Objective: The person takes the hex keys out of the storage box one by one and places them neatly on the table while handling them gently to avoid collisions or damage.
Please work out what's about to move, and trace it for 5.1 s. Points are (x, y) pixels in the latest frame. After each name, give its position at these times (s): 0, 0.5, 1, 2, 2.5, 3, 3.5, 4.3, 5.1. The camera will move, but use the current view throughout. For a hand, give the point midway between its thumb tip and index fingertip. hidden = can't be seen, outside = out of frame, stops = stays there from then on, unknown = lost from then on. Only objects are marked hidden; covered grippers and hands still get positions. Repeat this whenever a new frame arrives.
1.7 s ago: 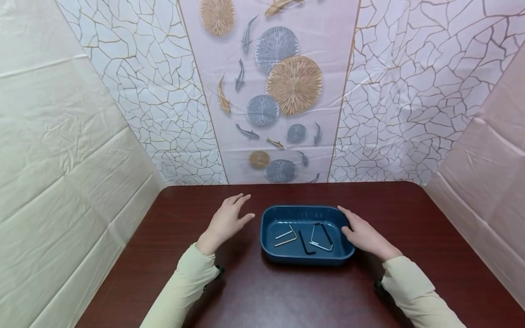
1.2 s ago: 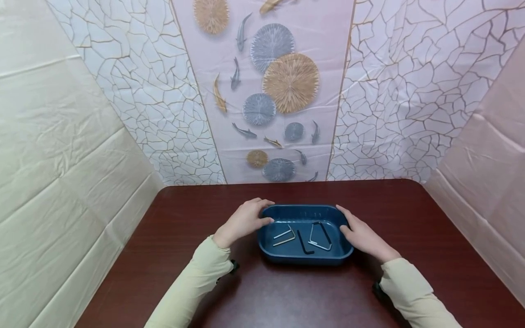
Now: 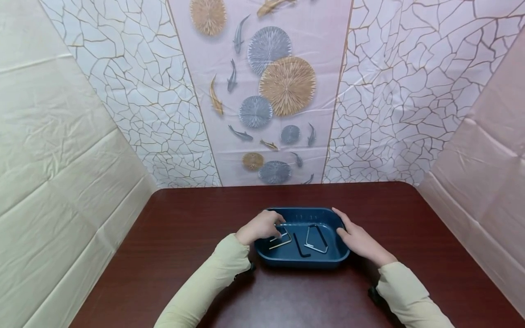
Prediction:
short silver hex key: (280, 237) (280, 237) (280, 237) (283, 236) (285, 235) (286, 236) (282, 231) (254, 205) (203, 213)
left hand: (288, 229) (289, 231) (289, 232) (289, 230) (291, 231) (292, 232) (293, 223) (263, 198) (213, 206)

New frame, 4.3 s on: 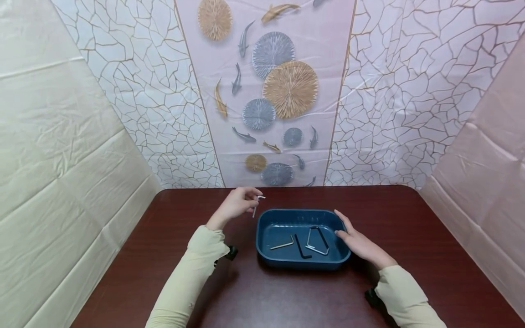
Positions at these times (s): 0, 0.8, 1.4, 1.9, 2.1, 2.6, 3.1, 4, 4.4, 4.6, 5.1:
short silver hex key: (257, 205) (206, 212) (194, 225) (193, 231) stops
left hand: (265, 198) (216, 206) (204, 219) (204, 226) (203, 227) (202, 227) (201, 227) (204, 221) (226, 212) (237, 210) (264, 213)

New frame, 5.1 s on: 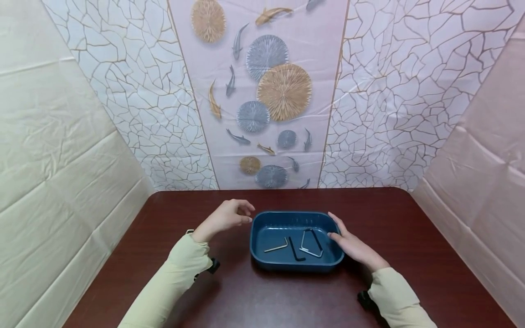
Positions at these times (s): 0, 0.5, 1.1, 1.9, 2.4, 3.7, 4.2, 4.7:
long brassy silver hex key: (277, 248) (277, 248) (277, 248) (280, 246) (278, 248) (279, 240) (274, 226) (242, 211)
left hand: (258, 215) (275, 220) (286, 236) (290, 244) (289, 245) (290, 234) (284, 220) (252, 205)

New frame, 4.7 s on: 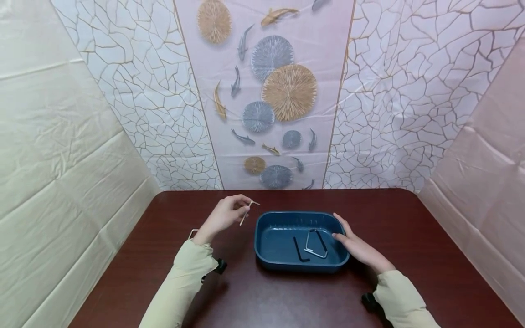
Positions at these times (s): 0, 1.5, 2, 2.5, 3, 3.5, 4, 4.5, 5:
long brassy silver hex key: (247, 211) (205, 233) (205, 236) stops
left hand: (257, 206) (215, 227) (214, 229) (213, 230) (211, 230) (214, 233) (211, 233) (216, 228) (239, 224)

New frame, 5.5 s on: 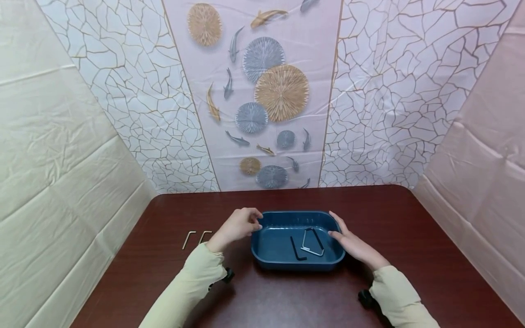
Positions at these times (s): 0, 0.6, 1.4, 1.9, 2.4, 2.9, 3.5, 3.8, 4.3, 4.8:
black hex key: (294, 250) (294, 250) (294, 250) (294, 250) (295, 252) (286, 251) (286, 250) (286, 251) (289, 249) (288, 236)
left hand: (267, 222) (285, 229) (290, 237) (297, 240) (298, 242) (287, 241) (294, 251) (292, 253) (293, 249) (295, 237)

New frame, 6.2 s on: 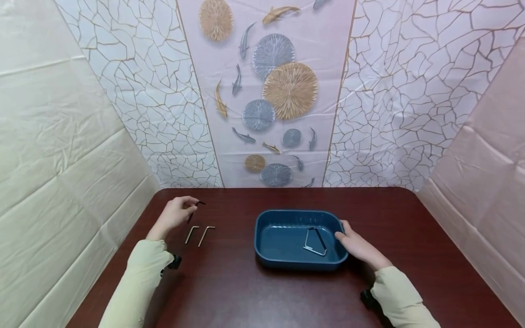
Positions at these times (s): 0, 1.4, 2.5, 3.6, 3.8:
black hex key: (194, 209) (178, 226) (179, 228) stops
left hand: (204, 204) (186, 223) (186, 224) (254, 188) (267, 190)

